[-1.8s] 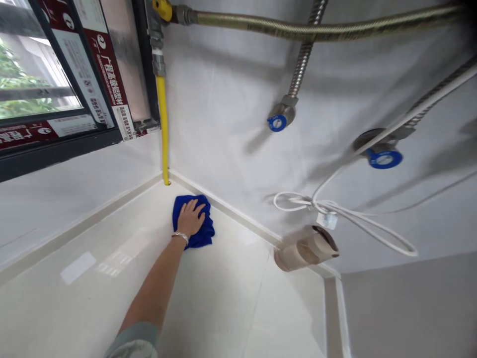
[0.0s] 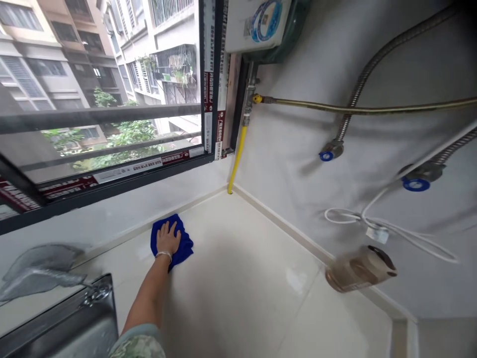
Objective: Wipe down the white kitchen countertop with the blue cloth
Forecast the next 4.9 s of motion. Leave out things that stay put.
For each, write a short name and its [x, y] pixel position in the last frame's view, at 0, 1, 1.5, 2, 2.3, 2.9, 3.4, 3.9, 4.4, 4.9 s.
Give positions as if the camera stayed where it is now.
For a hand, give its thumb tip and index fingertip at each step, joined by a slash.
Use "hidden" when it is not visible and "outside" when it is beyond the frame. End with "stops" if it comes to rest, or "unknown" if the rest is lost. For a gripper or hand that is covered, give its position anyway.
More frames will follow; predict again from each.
blue cloth: [171, 241] [126, 270] [128, 270] [197, 345] outside outside outside outside outside hidden
left hand: [179, 231]/[175, 222] [134, 255]/[120, 251] [143, 255]/[132, 246] [214, 340]/[218, 307] outside outside outside outside outside unknown

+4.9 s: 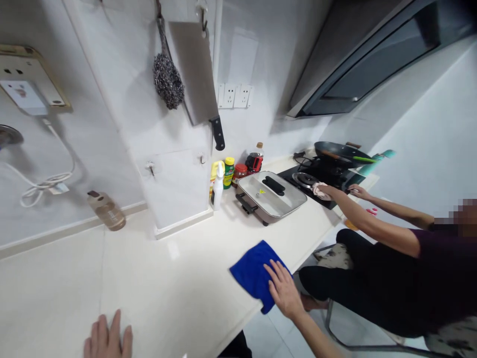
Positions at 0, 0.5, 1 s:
blue cloth: [261, 274] [287, 250] [257, 274]
right hand: [270, 282]/[265, 265] [291, 253]/[292, 243] [250, 276]/[251, 259]

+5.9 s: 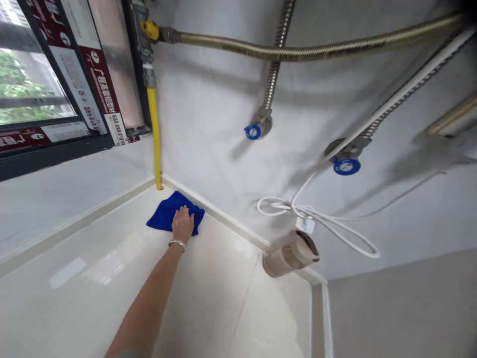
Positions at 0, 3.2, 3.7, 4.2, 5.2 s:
blue cloth: [176, 214] outside outside hidden outside
left hand: [191, 212]/[188, 207] outside outside unknown

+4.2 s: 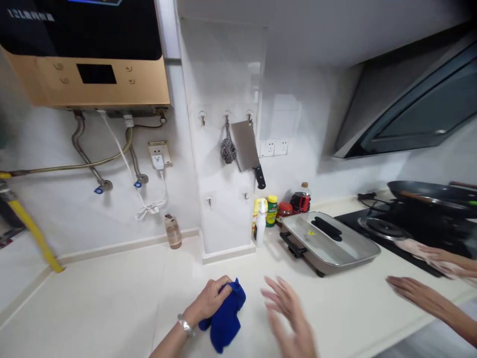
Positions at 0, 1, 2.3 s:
blue cloth: [224, 313] [235, 321] [250, 317]
left hand: [233, 286]/[234, 296] [206, 335]/[220, 332] [248, 338]/[250, 317]

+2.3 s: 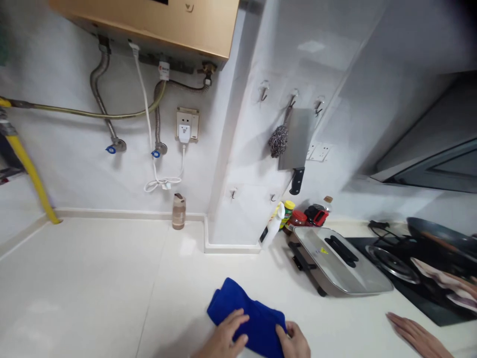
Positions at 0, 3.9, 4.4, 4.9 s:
blue cloth: [247, 318] [282, 237] [286, 266] [326, 340]

